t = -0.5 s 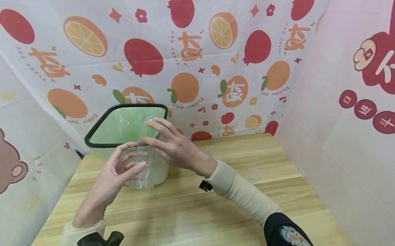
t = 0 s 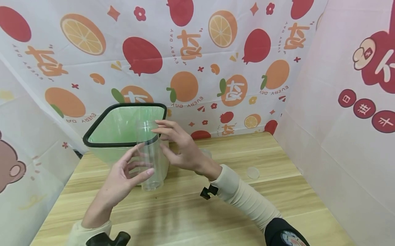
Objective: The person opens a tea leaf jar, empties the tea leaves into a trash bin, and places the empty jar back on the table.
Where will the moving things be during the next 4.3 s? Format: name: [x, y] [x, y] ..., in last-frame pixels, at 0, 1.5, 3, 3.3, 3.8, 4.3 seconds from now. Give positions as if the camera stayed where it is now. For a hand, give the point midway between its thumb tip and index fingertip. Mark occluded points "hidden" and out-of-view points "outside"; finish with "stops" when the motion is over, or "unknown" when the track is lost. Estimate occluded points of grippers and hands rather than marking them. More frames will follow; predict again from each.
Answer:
tall narrow clear jar: [149, 156] [187, 169] [226, 166] [229, 165] [233, 164] [237, 165]
left hand: [137, 156] [178, 174] [217, 169] [220, 168] [223, 167] [226, 167]
right hand: [145, 139] [187, 155] [246, 153] [250, 153] [257, 153] [263, 155]

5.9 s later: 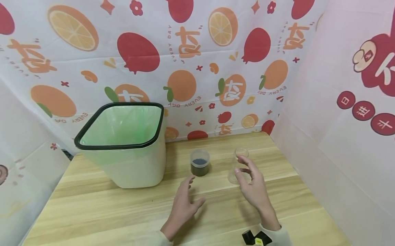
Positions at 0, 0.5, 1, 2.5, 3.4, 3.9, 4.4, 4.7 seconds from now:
wide clear tea leaf jar: [200, 163] [200, 163] [200, 163] [199, 164] [197, 164] [192, 162] [185, 166] [181, 170]
wide translucent jar lid: [200, 156] [200, 156] [200, 156] [199, 157] [198, 156] [196, 154] [192, 157] [189, 161]
left hand: [189, 188] [168, 194] [147, 202] [118, 218] [121, 213] [130, 195] [139, 182] [144, 176]
right hand: [226, 163] [206, 164] [199, 156] [184, 157] [184, 156] [182, 153] [178, 156] [176, 159]

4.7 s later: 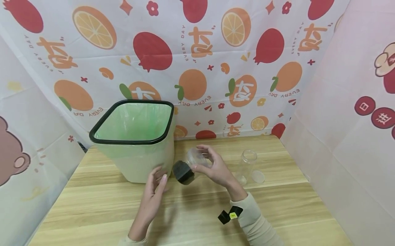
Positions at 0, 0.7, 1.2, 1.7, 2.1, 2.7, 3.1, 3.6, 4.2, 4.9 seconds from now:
wide clear tea leaf jar: [188, 168] [183, 173] [181, 174] [181, 176] [180, 177] [180, 179] [176, 180] [177, 179] [177, 180] [176, 182]
wide translucent jar lid: [196, 159] [191, 164] [189, 165] [191, 166] [191, 167] [191, 171] [187, 175] [189, 172] [190, 173] [189, 177]
left hand: [152, 171] [159, 166] [160, 167] [163, 170] [162, 171] [159, 170] [154, 168] [154, 171] stops
right hand: [184, 157] [178, 162] [178, 161] [174, 161] [174, 164] [172, 170] [169, 179] [177, 155] [170, 166] [172, 178]

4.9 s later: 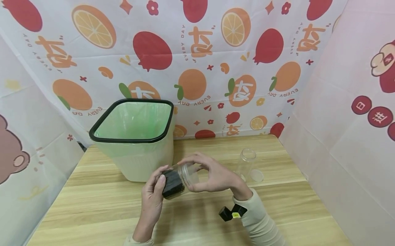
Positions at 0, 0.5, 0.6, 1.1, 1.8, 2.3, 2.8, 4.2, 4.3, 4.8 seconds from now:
wide clear tea leaf jar: [177, 182] [175, 183] [174, 183] [171, 182] [171, 183] [170, 182] [166, 181] [132, 153] [129, 150] [115, 132]
wide translucent jar lid: [190, 176] [193, 178] [194, 178] [205, 167] [209, 173] [214, 179] [215, 179] [220, 180] stops
left hand: [154, 172] [154, 172] [153, 171] [147, 172] [147, 181] [146, 183] [144, 182] [107, 156] [103, 153] [93, 138]
right hand: [173, 177] [176, 182] [178, 182] [187, 168] [196, 174] [201, 181] [202, 181] [196, 161] stops

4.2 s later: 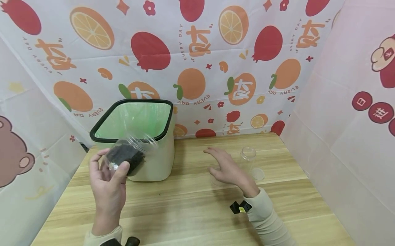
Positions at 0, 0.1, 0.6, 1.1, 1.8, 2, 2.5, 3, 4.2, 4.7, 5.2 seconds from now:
wide clear tea leaf jar: [131, 153] [128, 150] [114, 133] [116, 125] [119, 126] [120, 126] [121, 126] [123, 125] [134, 123] [140, 120] [145, 116]
left hand: [107, 156] [102, 154] [92, 138] [95, 127] [103, 122] [105, 120] [107, 119] [110, 118] [119, 116] [106, 120] [89, 150]
right hand: [196, 160] [196, 160] [195, 158] [195, 158] [196, 158] [195, 158] [191, 153] [159, 132] [126, 126] [130, 124] [135, 117]

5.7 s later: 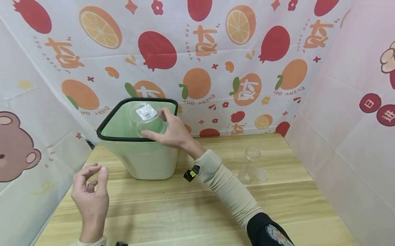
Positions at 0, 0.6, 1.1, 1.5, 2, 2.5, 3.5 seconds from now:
wide clear tea leaf jar: [147, 120] [147, 117] [149, 120] [154, 128] [157, 133] [155, 138] [181, 172]
left hand: [91, 168] [91, 167] [95, 149] [112, 129] [128, 130] [133, 134] [169, 177]
right hand: [139, 123] [139, 118] [144, 119] [148, 126] [148, 133] [153, 138] [183, 160]

